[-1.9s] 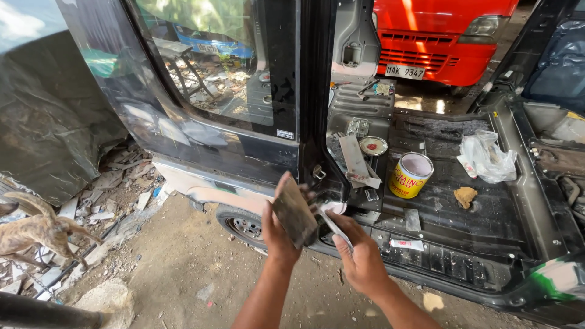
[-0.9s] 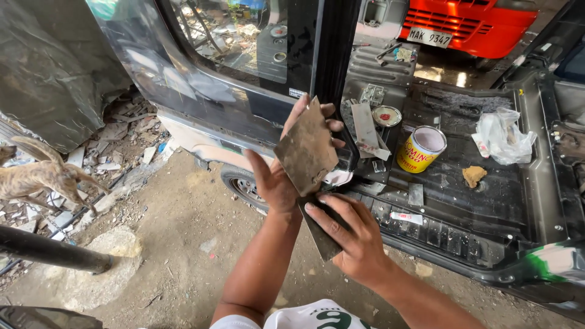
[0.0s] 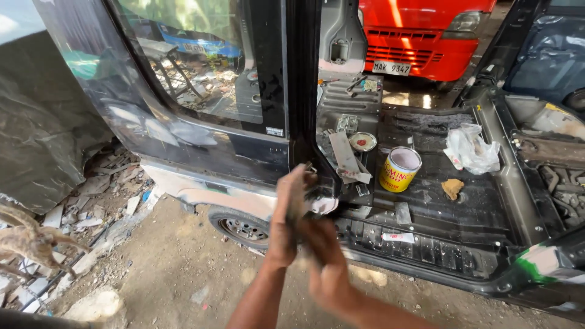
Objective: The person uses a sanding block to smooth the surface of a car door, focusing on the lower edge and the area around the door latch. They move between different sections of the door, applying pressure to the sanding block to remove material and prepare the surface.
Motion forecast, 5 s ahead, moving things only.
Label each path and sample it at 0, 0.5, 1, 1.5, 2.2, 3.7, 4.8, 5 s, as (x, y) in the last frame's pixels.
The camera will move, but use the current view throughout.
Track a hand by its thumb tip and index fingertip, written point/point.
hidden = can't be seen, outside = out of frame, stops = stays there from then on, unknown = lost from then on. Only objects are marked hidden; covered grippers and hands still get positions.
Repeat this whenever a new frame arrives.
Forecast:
metal putty spreader (darker, stained): (295, 203) (303, 212) (310, 220) (333, 219) (291, 206) (232, 197) (242, 185) (243, 184)
metal putty spreader (pale, filler-coated): (311, 247) (320, 209) (332, 216) (350, 210) (303, 217) hidden hidden hidden
left hand: (281, 225)/(304, 173) (307, 227)/(309, 185) (312, 236)/(311, 192) (342, 223)/(335, 193) (287, 200)/(284, 184) (240, 192)/(224, 183) (245, 180)/(236, 172) (246, 178)/(237, 171)
right hand: (308, 239)/(304, 218) (318, 213)/(312, 189) (317, 226)/(318, 203) (341, 220)/(344, 195) (296, 220)/(293, 210) outside outside outside

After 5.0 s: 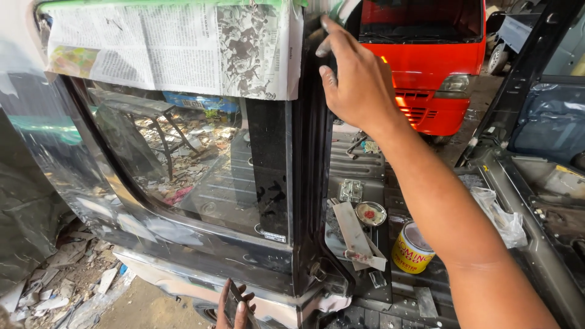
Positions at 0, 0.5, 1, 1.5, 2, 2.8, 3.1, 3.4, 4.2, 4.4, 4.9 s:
metal putty spreader (darker, stained): (234, 306) (234, 304) (308, 281) (329, 265) (307, 270) (333, 269) (321, 263) (317, 249) (325, 264) (351, 293) (335, 275)
metal putty spreader (pale, filler-coated): hidden hidden (326, 271) (347, 254) (338, 283) (344, 301) (356, 281) (333, 314) (365, 269) (363, 248) (323, 232)
left hand: (239, 301)/(227, 282) (240, 299)/(226, 279) (327, 303)/(294, 245) (328, 293)/(327, 239) (313, 267)/(308, 254) (331, 284)/(335, 234) (328, 258)/(327, 247) (314, 261)/(323, 218) (330, 274)/(341, 256) (348, 283)/(349, 285) (324, 263)/(327, 250)
right hand: (324, 69)/(327, 57) (318, 121)/(301, 116) (312, 286)/(309, 264) (340, 274)/(336, 250) (338, 286)/(330, 263) (341, 300)/(333, 275) (354, 283)/(344, 253) (334, 309)/(325, 284) (374, 268)/(380, 242) (384, 272)/(371, 257) (359, 289)/(358, 301)

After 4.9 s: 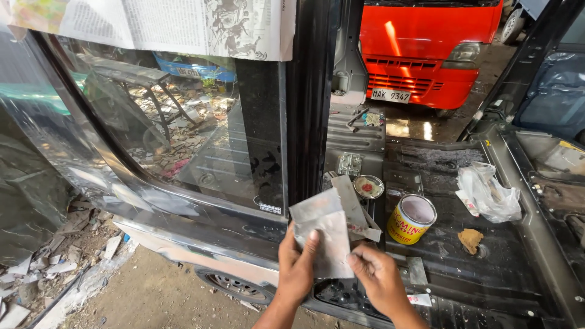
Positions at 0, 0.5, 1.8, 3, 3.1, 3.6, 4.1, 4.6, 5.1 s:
metal putty spreader (darker, stained): (326, 247) (344, 266) (367, 239) (299, 233) (285, 223) (328, 247) (320, 240) (319, 238) (313, 244)
metal putty spreader (pale, filler-coated): (315, 205) (339, 224) (315, 226) (327, 259) (315, 284) (359, 245) (347, 296) (336, 251) (332, 265)
left hand: (316, 235)/(319, 223) (335, 251)/(339, 241) (344, 241)/(354, 220) (283, 240)/(304, 192) (268, 234)/(291, 183) (313, 273)/(331, 214) (320, 266)/(327, 206) (315, 232)/(307, 204) (300, 242)/(322, 205)
right hand: (349, 260)/(348, 272) (364, 260)/(360, 255) (357, 230)/(358, 202) (319, 264)/(316, 236) (311, 278)/(307, 253) (339, 263)/(341, 234) (335, 285)/(335, 258) (331, 256)/(327, 228) (328, 263)/(330, 237)

